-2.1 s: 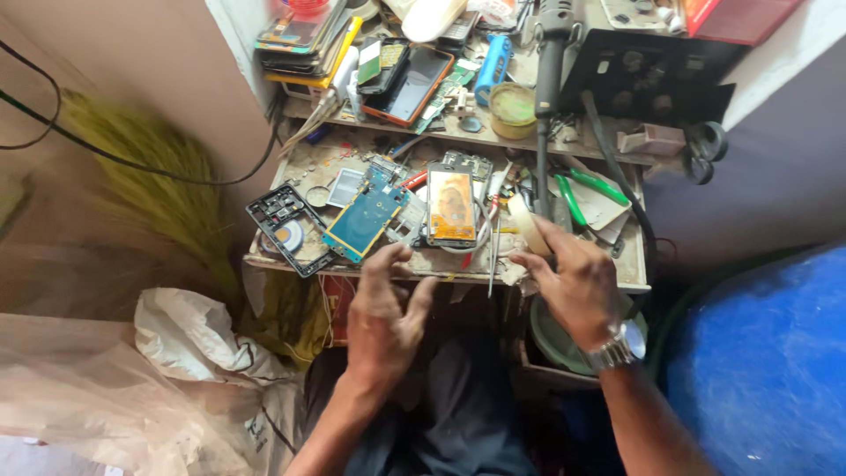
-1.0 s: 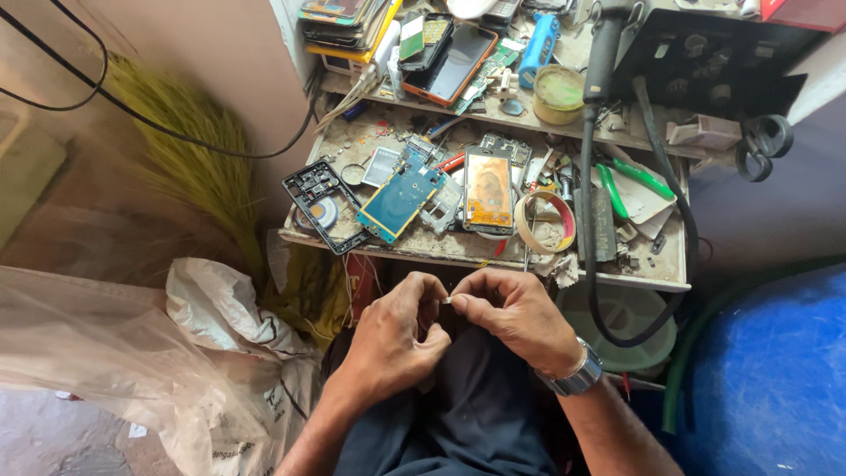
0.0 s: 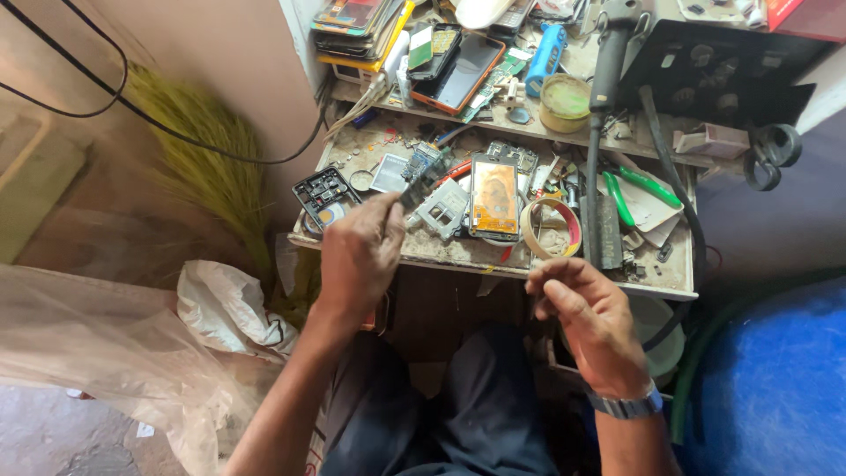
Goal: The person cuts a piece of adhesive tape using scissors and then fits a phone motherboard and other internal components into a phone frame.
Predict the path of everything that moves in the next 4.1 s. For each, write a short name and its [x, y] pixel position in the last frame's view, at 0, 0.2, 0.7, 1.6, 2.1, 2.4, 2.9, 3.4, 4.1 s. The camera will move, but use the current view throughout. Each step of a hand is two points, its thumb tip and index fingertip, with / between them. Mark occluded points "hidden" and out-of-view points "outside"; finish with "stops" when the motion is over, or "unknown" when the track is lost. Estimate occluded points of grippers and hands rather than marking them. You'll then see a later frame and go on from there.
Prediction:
small piece of tape: [534, 275] hidden hidden hidden [490, 348] [496, 364] [488, 358] [481, 351] [474, 352]
teal phone motherboard: [415, 188] [446, 238] [479, 291] [471, 357] [456, 347] [454, 356] [451, 353] stops
left hand: [401, 210]/[398, 198] [424, 245]/[426, 230] [448, 304]/[453, 281] [465, 347]/[476, 298] [454, 353]/[417, 289] [454, 358]/[431, 292] [457, 359]/[461, 348] [464, 358]/[463, 350] [475, 360]/[463, 356]
right hand: [551, 285]/[541, 270] [537, 257]/[546, 230] [520, 283]/[540, 241] [507, 313]/[522, 268] [492, 373]/[499, 346] [492, 379]/[501, 366] [491, 375]/[490, 361] [491, 361]/[485, 350] [489, 362]/[483, 350]

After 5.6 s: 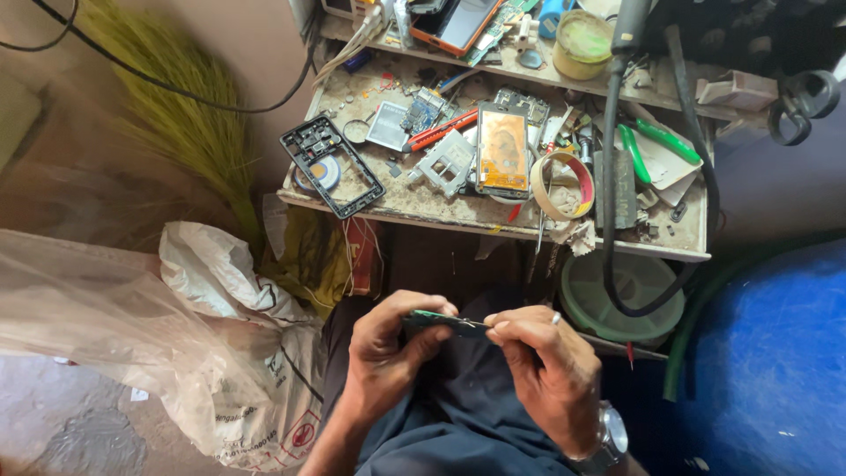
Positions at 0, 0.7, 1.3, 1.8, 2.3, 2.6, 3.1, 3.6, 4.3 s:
teal phone motherboard: [449, 323] [459, 338] [472, 331] [485, 333] [497, 332] [499, 331] [490, 327] stops
left hand: [449, 332]/[434, 296] [461, 347]/[458, 330] [464, 343]/[458, 323] [468, 344]/[461, 330] [471, 345]/[470, 334] [465, 350]/[473, 337] [473, 363]/[479, 345] stops
right hand: [490, 333]/[505, 323] [479, 345]/[493, 335] [482, 337]/[505, 326] [487, 341]/[496, 338] [496, 339]/[507, 336] [502, 343]/[510, 337] [502, 350]/[510, 340] [499, 351]/[511, 330] [496, 356]/[500, 342]

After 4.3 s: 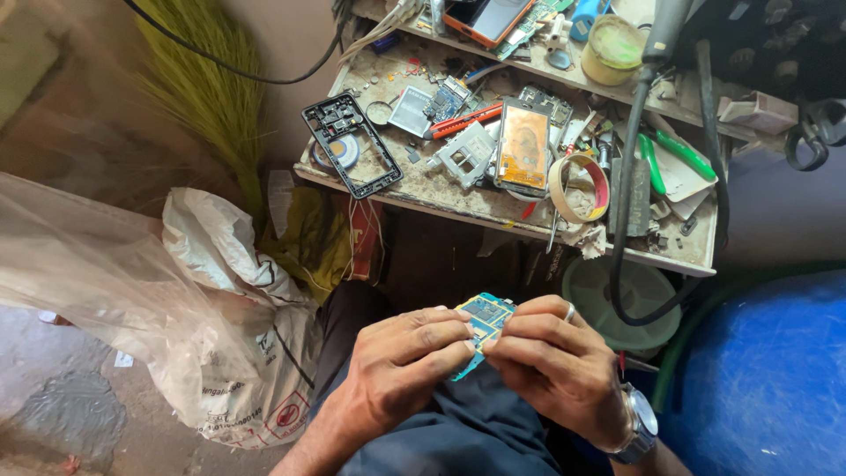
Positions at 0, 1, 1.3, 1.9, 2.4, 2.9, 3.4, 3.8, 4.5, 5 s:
small piece of tape: hidden hidden hidden hidden hidden hidden hidden [479, 342] [453, 278] hidden
teal phone motherboard: [482, 329] [470, 342] [471, 343] [470, 346] [474, 341] [473, 341] [471, 345] [469, 342] [437, 297] [476, 282]
left hand: [459, 360]/[467, 342] [461, 352]/[458, 335] [454, 349]/[459, 335] [450, 352]/[463, 334] [445, 354]/[460, 340] [438, 360]/[460, 351] [438, 362]/[460, 351] [455, 354]/[458, 331] [435, 294]/[419, 270] [426, 258]/[401, 230]
right hand: [487, 354]/[492, 341] [484, 350]/[491, 338] [485, 349]/[492, 336] [479, 353]/[487, 339] [481, 356]/[485, 341] [479, 361]/[489, 343] [473, 365]/[480, 351] [484, 360]/[489, 327] [456, 342]/[484, 300] [473, 334]/[494, 292]

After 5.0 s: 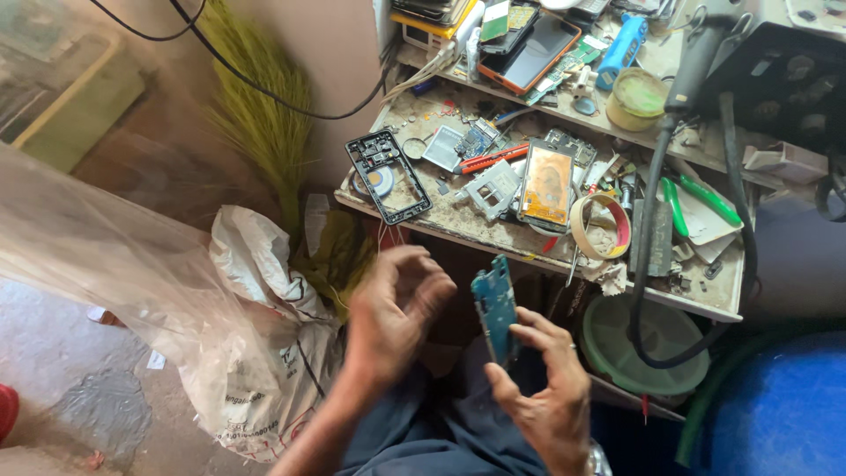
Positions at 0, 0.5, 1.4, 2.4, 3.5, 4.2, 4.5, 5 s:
small piece of tape: hidden hidden hidden [478, 320] [495, 327] [489, 334] [486, 337] [482, 342]
teal phone motherboard: [497, 313] [537, 327] [485, 324] [458, 337] [476, 347] [545, 354] [543, 356] [464, 363]
black phone frame: [387, 177] [383, 180] [437, 281] [449, 335] [451, 337] [438, 352] [439, 355] [454, 357]
left hand: [449, 286]/[426, 257] [360, 157]/[337, 147] [402, 244]/[407, 230] [411, 320]/[420, 291] [412, 296]/[422, 283] [396, 308]/[411, 297] [397, 311]/[412, 299] [411, 318]/[426, 304]
right hand: [492, 367]/[516, 325] [542, 385]/[539, 340] [492, 388]/[503, 332] [460, 395]/[490, 347] [485, 404]/[507, 354] [596, 376]/[535, 356] [595, 379]/[535, 358] [472, 422]/[490, 373]

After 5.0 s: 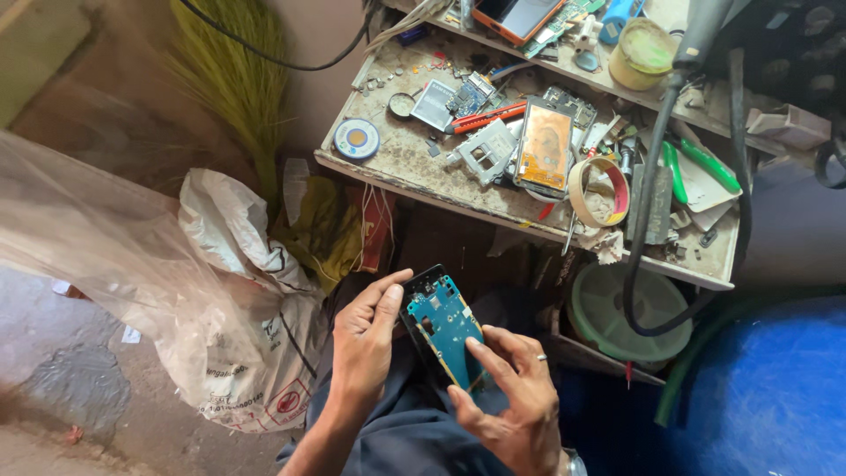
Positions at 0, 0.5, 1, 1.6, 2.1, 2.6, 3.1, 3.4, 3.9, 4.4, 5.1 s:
small piece of tape: [467, 312] [463, 306] [464, 306] [448, 313] [453, 333] [455, 339] [454, 341] stops
teal phone motherboard: [449, 332] [446, 325] [444, 325] [434, 334] [437, 357] [440, 366] [445, 361] [449, 361] [443, 367] stops
black phone frame: [440, 327] [441, 324] [442, 325] [432, 334] [437, 355] [440, 364] [448, 357] [452, 359] [444, 366] stops
left hand: [396, 289]/[411, 274] [398, 294]/[413, 279] [424, 300]/[423, 281] [420, 286]/[425, 279] [427, 305]/[435, 298] [443, 325]/[437, 310] [434, 344]/[432, 329] [432, 348]/[431, 331] [437, 339]/[432, 323] [439, 348]/[435, 318] [441, 348]/[436, 318]
right hand: [457, 389]/[475, 342] [448, 380]/[466, 331] [443, 375]/[465, 330] [436, 381]/[456, 339] [469, 356]/[458, 353] [468, 359]/[459, 359] [461, 363]/[469, 353] [461, 364]/[472, 354] [461, 363]/[468, 331] [466, 365]/[462, 340] [465, 364]/[459, 340]

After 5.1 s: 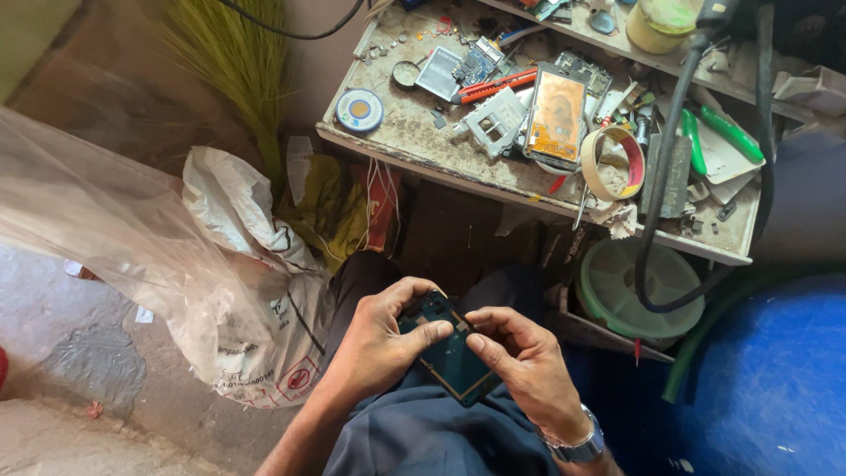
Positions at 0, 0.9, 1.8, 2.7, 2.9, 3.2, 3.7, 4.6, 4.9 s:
small piece of tape: [461, 325] [487, 297] [476, 304] [476, 306] [476, 307] [475, 306] [480, 307] [478, 306] [473, 313]
teal phone motherboard: [452, 349] [465, 314] [452, 319] [451, 321] stops
black phone frame: [452, 348] [465, 312] [452, 317] [451, 319] stops
right hand: [473, 343]/[466, 319] [491, 318]/[488, 291] [479, 327]/[481, 299] [482, 328]/[483, 302] [481, 329]/[484, 303] [481, 329]/[482, 303] [484, 327]/[485, 302] [481, 334]/[489, 303] [472, 346]/[486, 306]

